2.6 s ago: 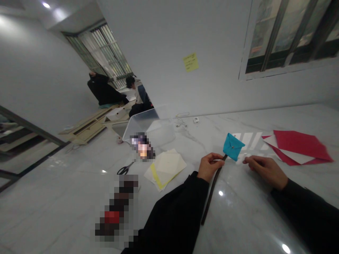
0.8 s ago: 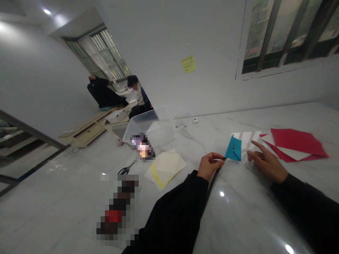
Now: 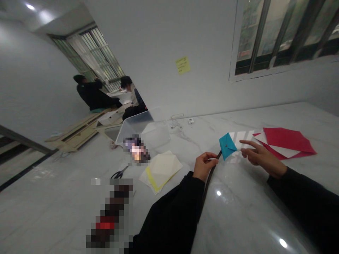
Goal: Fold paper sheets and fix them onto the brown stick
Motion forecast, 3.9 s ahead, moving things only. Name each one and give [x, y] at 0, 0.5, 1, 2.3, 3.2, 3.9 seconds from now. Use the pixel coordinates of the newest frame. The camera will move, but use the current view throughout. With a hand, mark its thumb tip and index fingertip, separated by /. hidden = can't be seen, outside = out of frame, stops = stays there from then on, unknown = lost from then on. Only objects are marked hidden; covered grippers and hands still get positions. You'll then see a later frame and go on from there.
blue paper pinwheel on brown stick: [226, 148] [223, 145] [222, 144] [222, 146] [221, 144] [216, 156]
left hand: [219, 161]/[216, 157] [217, 158]/[213, 155] [216, 157]/[213, 155] [218, 159]/[214, 157] [217, 157]/[213, 152] [216, 153]/[215, 155]
right hand: [240, 149]/[238, 143] [237, 143]/[239, 132] [237, 148]/[236, 142] unknown

